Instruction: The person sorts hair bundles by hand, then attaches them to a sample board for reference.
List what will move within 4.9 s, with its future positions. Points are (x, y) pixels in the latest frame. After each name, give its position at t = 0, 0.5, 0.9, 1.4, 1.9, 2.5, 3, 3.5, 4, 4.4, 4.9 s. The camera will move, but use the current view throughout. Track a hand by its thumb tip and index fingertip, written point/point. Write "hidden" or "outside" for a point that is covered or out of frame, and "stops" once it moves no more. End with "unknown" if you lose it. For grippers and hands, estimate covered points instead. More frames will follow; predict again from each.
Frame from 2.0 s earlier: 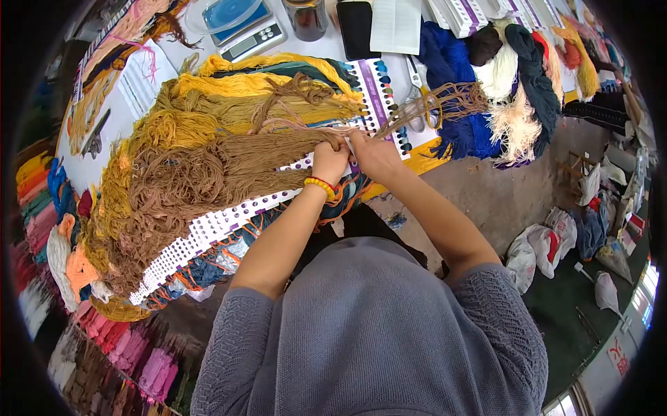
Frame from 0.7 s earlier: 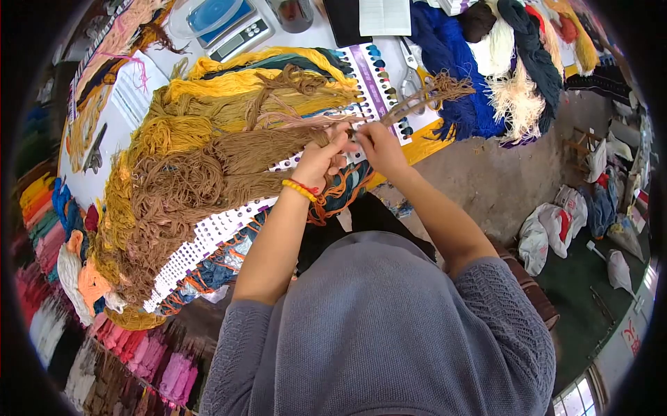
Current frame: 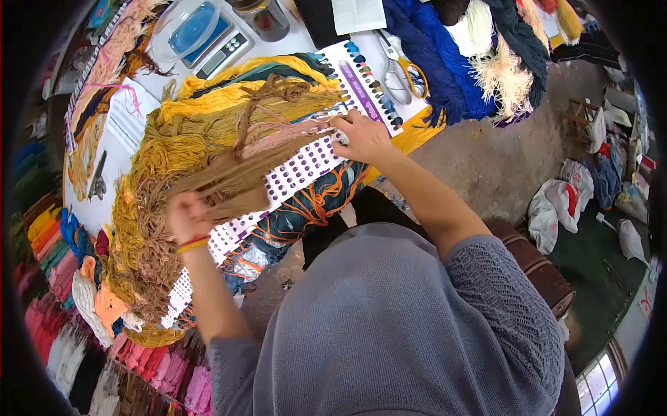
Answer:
large brown thread bundle: (224, 182) (201, 212) (182, 264) (177, 286) (175, 281) (176, 275) (174, 280) (177, 279) (176, 284) (174, 288) (174, 281)
left hand: (181, 194)/(183, 202) (283, 157)/(311, 143) (246, 197)/(313, 169) (220, 220)/(293, 187) (228, 218)/(293, 187) (231, 215)/(284, 195) (225, 229)/(296, 185) (235, 229)/(305, 193) (223, 238)/(281, 210) (227, 241)/(274, 220) (270, 253)/(290, 211)
right hand: (338, 144)/(336, 125) (302, 175)/(303, 170) (299, 217)/(296, 207) (300, 232)/(295, 228) (293, 229)/(293, 226) (302, 217)/(300, 224) (285, 236)/(288, 232) (291, 245)/(294, 241) (299, 248)/(298, 250) (310, 253)/(297, 263) (275, 245)/(279, 249)

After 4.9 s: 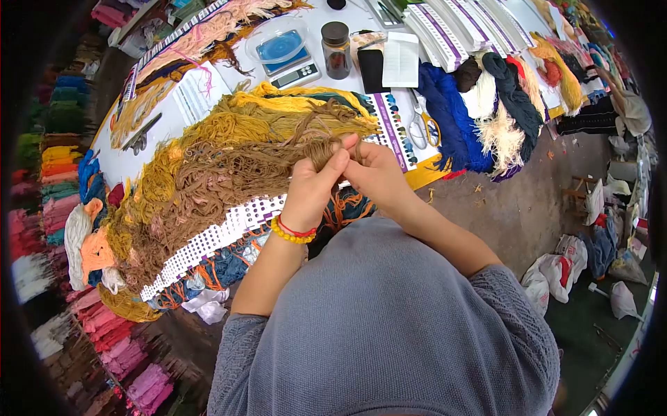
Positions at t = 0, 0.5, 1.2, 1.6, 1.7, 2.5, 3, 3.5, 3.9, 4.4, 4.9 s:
large brown thread bundle: (250, 162) (243, 171) (232, 173) (236, 165) (237, 163) (242, 155) (221, 173) (240, 147) (282, 156) (286, 154) (280, 153)
thin brown thread bunch: hidden hidden hidden hidden hidden hidden (399, 110) (458, 112) (420, 122) stops
left hand: (340, 150)/(352, 142) (317, 155)/(332, 155) (316, 164)/(324, 162) (316, 157)/(324, 155) (316, 155)/(323, 153) (288, 138)/(300, 142) (140, 189)/(142, 190) (298, 139)/(307, 142) (373, 154)/(374, 157) (376, 152)/(378, 156) (365, 154)/(360, 153)
right hand: (337, 159)/(335, 168) (342, 166)/(338, 164) (326, 172)/(327, 170) (329, 166)/(330, 166) (330, 164)/(331, 164) (353, 137)/(353, 137) (500, 91)/(498, 92) (423, 125)/(421, 124) (382, 152)/(381, 149) (382, 153)/(385, 149) (382, 155)/(387, 149)

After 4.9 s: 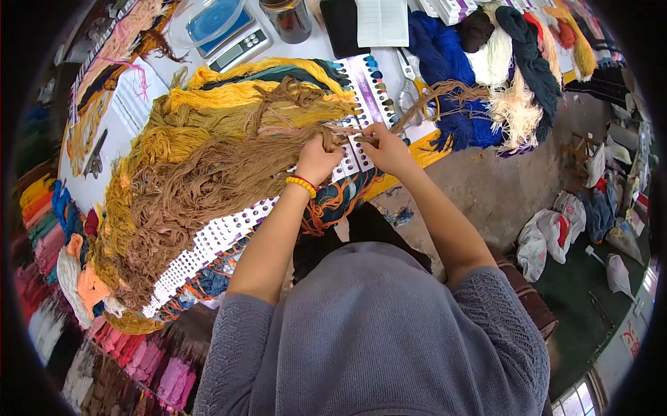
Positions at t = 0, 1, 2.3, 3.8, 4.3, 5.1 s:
large brown thread bundle: (231, 166) (232, 167) (164, 301) (172, 295) (175, 284) (175, 271)
thin brown thread bunch: (419, 104) (397, 120) hidden hidden hidden hidden
left hand: (341, 148)/(334, 144) (311, 154)/(317, 161) (254, 264)/(270, 218) (245, 235)/(312, 217) (249, 237)/(314, 213) (257, 233)/(307, 209)
right hand: (364, 147)/(370, 136) (355, 155)/(357, 134) (313, 267)/(302, 254) (314, 268)/(300, 251) (311, 246)/(298, 239) (312, 244)/(313, 240)

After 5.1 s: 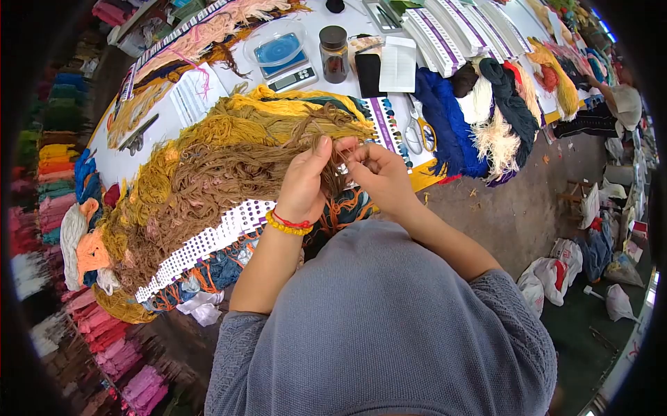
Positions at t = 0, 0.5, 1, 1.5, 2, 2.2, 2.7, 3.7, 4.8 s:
left hand: (324, 140)/(350, 141) (330, 154)/(343, 144) (321, 151)/(351, 149) (324, 157)/(346, 153) (324, 158)/(335, 156) (323, 156)/(335, 154) (332, 159)/(334, 145) (325, 155)/(339, 158) (320, 154)/(330, 162)
right hand: (349, 166)/(349, 164) (367, 154)/(357, 160) (341, 170)/(338, 168) (343, 172)/(338, 172) (347, 165)/(343, 167) (342, 165)/(337, 161) (340, 170)/(344, 174) (359, 163)/(356, 165) (359, 151)/(364, 147)

